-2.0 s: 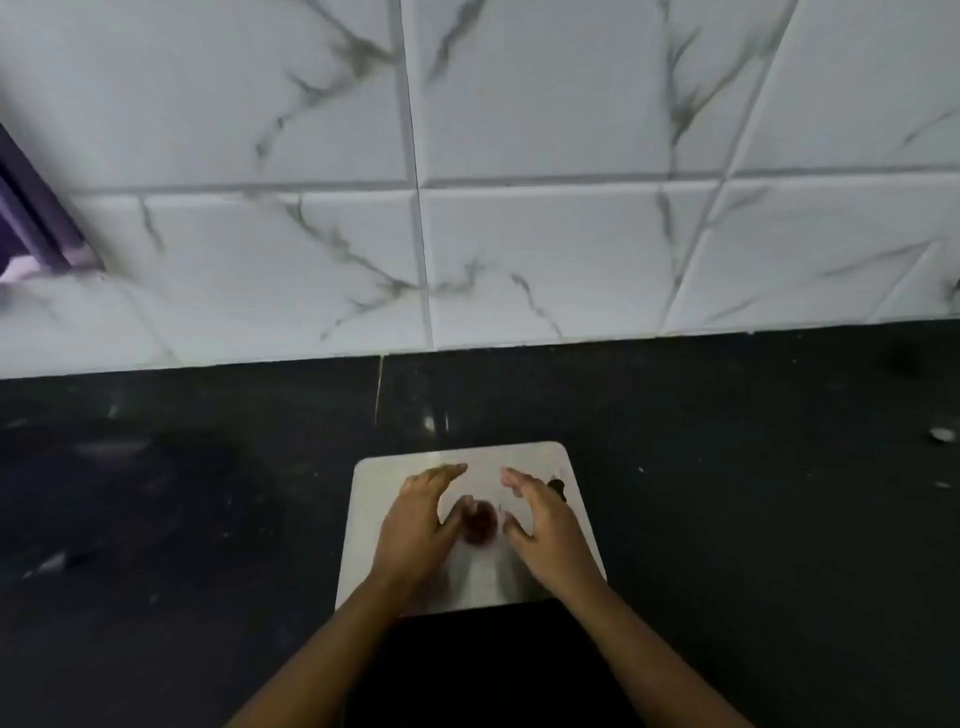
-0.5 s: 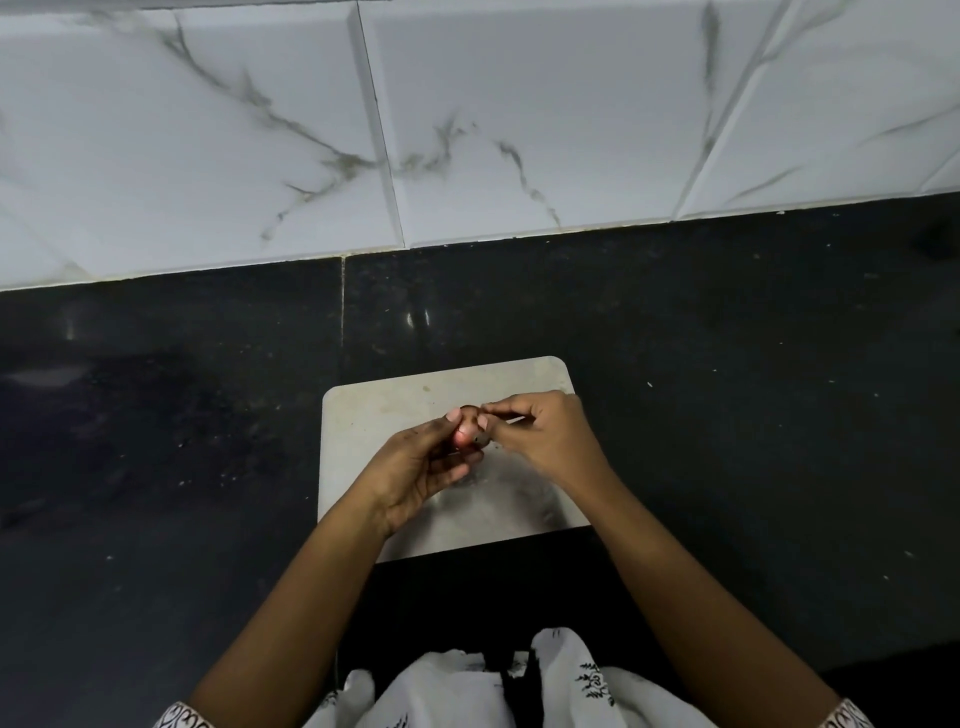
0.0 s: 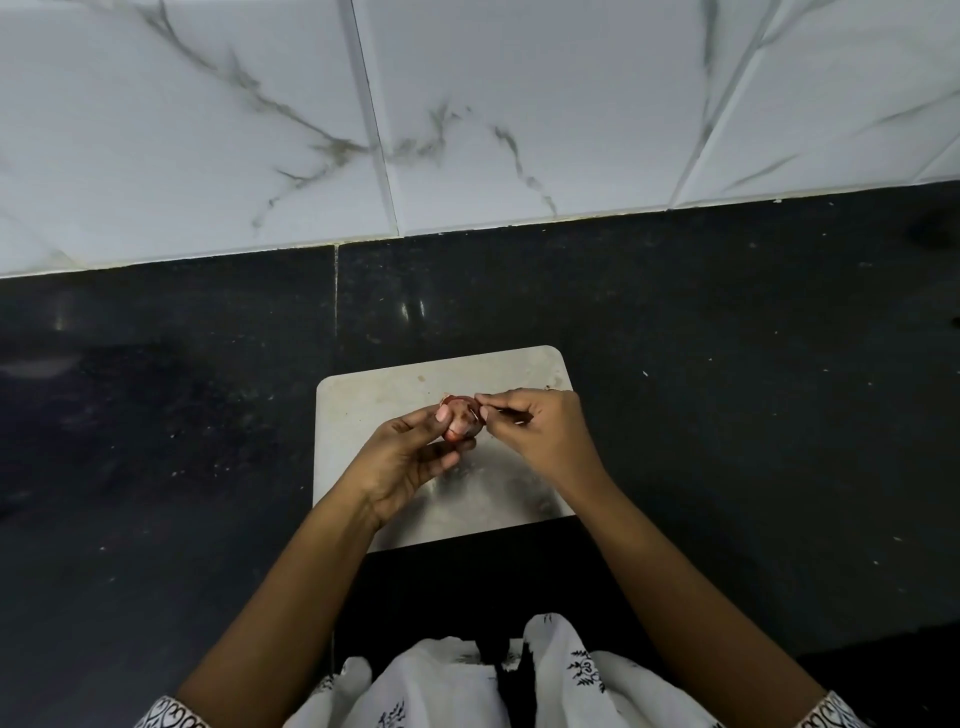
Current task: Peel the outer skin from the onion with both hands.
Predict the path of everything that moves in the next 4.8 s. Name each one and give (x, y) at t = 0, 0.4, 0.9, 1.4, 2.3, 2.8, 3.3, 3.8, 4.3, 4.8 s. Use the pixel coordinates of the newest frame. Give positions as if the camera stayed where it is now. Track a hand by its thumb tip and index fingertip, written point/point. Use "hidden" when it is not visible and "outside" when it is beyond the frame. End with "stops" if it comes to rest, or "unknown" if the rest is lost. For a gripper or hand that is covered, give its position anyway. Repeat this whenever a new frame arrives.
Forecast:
small red onion: (461, 419) (468, 419) (473, 420) (475, 420) (486, 412) (489, 413) (476, 403) (469, 410) (473, 419) (455, 422)
left hand: (451, 410)/(469, 409) (457, 405)/(477, 405) (452, 413)/(464, 403) (456, 410)/(469, 401) (428, 406)/(433, 391) (468, 474)/(425, 381) (459, 392)/(481, 397) (455, 393)/(476, 399) (467, 410)/(481, 405) (439, 407)/(457, 415)
right hand: (482, 411)/(480, 389) (488, 400)/(479, 392) (483, 406)/(478, 394) (461, 429)/(473, 401) (486, 403)/(487, 396) (490, 402)/(488, 399) (481, 362)/(468, 393) (476, 407)/(479, 380) (498, 390)/(495, 385) (500, 418)/(487, 407)

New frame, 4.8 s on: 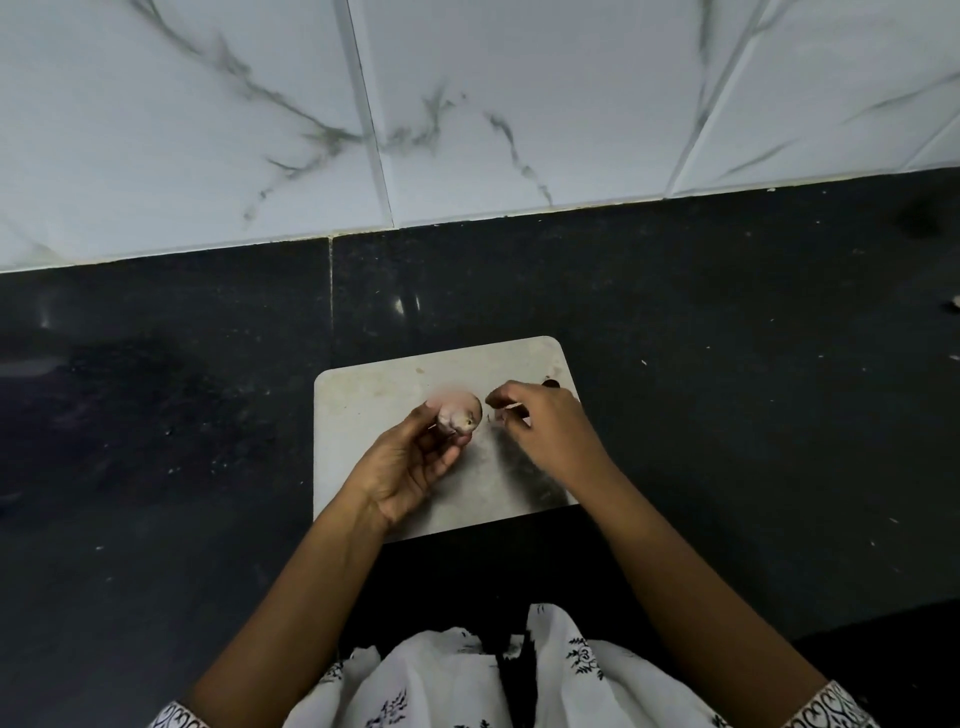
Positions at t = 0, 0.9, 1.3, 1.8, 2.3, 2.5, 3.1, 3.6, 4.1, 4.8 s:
small red onion: (458, 413) (461, 407) (458, 401) (454, 401) (455, 400) (454, 400) (453, 387) (446, 404) (440, 398) (457, 388)
left hand: (441, 398)/(458, 406) (444, 385)/(466, 401) (442, 380)/(476, 407) (436, 369)/(461, 411) (439, 362)/(462, 409) (439, 364)/(462, 405) (432, 370)/(452, 384) (433, 400)/(469, 375) (424, 392)/(447, 371) (436, 369)/(452, 382)
right hand: (502, 408)/(488, 398) (481, 398)/(487, 397) (486, 380)/(479, 367) (464, 421)/(465, 385) (466, 416)/(466, 380) (466, 414)/(471, 388) (476, 381)/(478, 374) (494, 371)/(499, 373) (479, 391)/(469, 377) (461, 412)/(459, 374)

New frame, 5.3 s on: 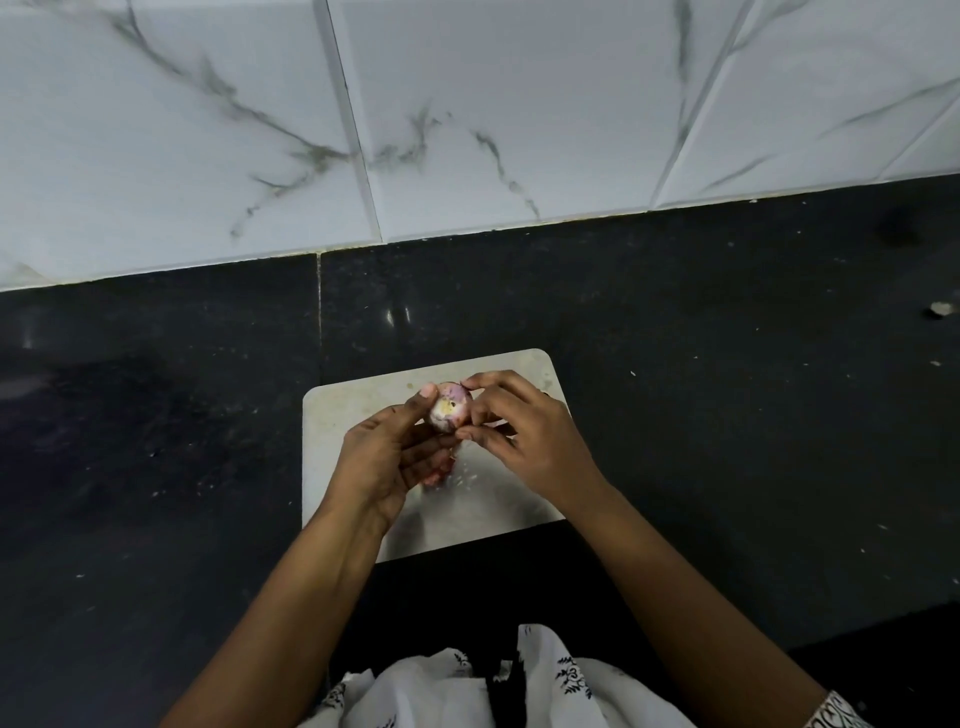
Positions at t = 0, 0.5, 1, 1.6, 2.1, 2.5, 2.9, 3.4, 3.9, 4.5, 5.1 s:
small red onion: (449, 407) (442, 401) (438, 403) (448, 417) (440, 419) (438, 418) (438, 415) (428, 418) (439, 425) stops
left hand: (431, 386)/(444, 402) (426, 393)/(438, 395) (440, 405)/(428, 387) (441, 424)/(436, 403) (425, 402)/(455, 397) (421, 398)/(457, 395) (439, 412)/(444, 389) (414, 416)/(432, 392) (432, 423)/(435, 397) (430, 426)/(436, 400) (427, 418)/(445, 405)
right hand: (459, 425)/(467, 408) (462, 411)/(470, 387) (462, 401)/(461, 381) (471, 393)/(470, 393) (446, 436)/(452, 404) (441, 434)/(446, 401) (444, 420)/(462, 375) (458, 393)/(451, 384) (441, 399)/(443, 397) (453, 423)/(458, 384) (468, 404)/(463, 389)

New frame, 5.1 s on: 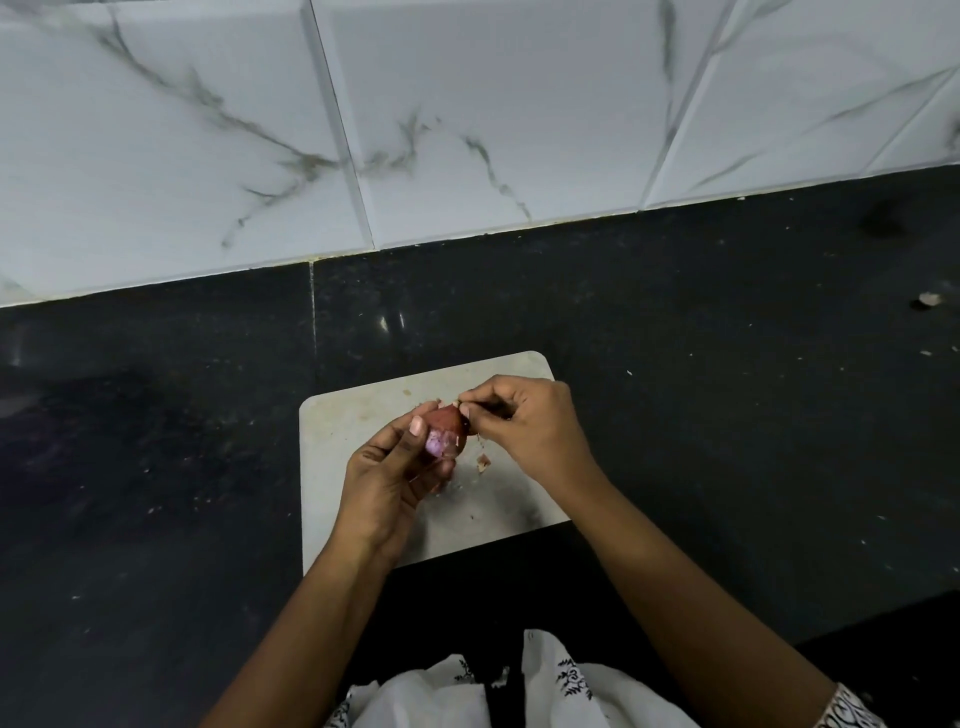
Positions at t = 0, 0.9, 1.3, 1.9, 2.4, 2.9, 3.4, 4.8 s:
small red onion: (444, 432) (442, 432) (441, 438) (442, 434) (437, 421) (446, 427) (440, 440) (425, 419)
left hand: (425, 424)/(443, 410) (428, 429)/(444, 408) (440, 442)/(440, 407) (420, 436)/(439, 414) (431, 427)/(431, 394) (430, 423)/(447, 404) (422, 445)/(437, 417) (413, 424)/(428, 407)
right hand: (466, 409)/(460, 394) (466, 411)/(457, 397) (450, 421)/(451, 408) (457, 407)/(454, 404) (449, 414)/(450, 399) (455, 403)/(453, 405) (449, 406)/(446, 402) (471, 410)/(467, 399)

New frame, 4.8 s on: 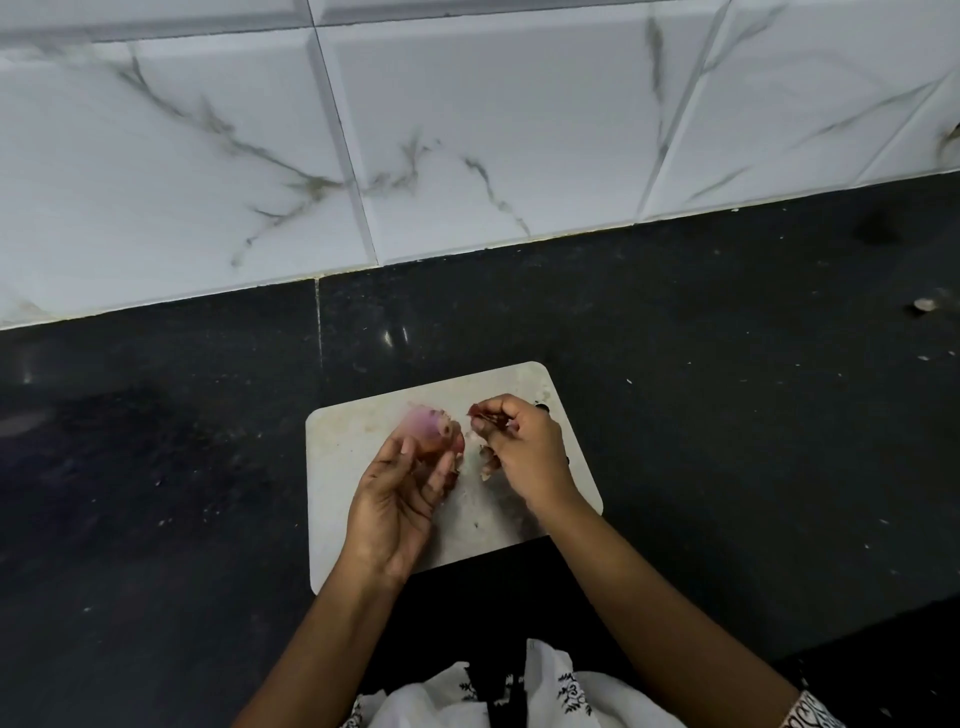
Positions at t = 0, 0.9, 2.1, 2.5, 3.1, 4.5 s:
small red onion: (429, 429) (427, 432) (441, 442) (444, 445) (423, 428) (435, 417)
left hand: (417, 434)/(432, 417) (417, 440)/(440, 423) (426, 425)/(450, 437) (428, 427)/(450, 446) (404, 421)/(434, 432) (426, 415)/(452, 388)
right hand: (474, 420)/(470, 410) (445, 426)/(444, 408) (450, 452)/(438, 418) (451, 458)/(442, 421) (470, 446)/(476, 435) (451, 438)/(460, 425)

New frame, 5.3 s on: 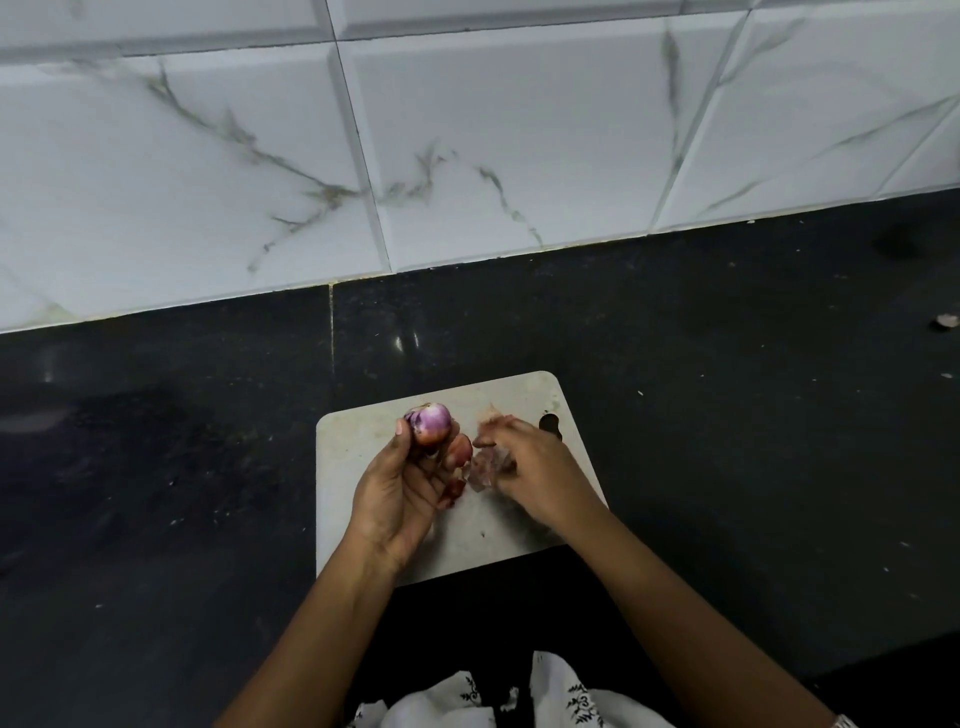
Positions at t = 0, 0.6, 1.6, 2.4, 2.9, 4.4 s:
left hand: (408, 425)/(445, 424) (449, 433)/(445, 400) (421, 446)/(451, 422) (415, 428)/(446, 415) (420, 439)/(444, 422) (422, 432)/(442, 427)
right hand: (484, 475)/(473, 444) (468, 419)/(465, 420) (490, 448)/(488, 448) (451, 420)/(450, 399) (457, 425)/(455, 421) (483, 453)/(484, 441)

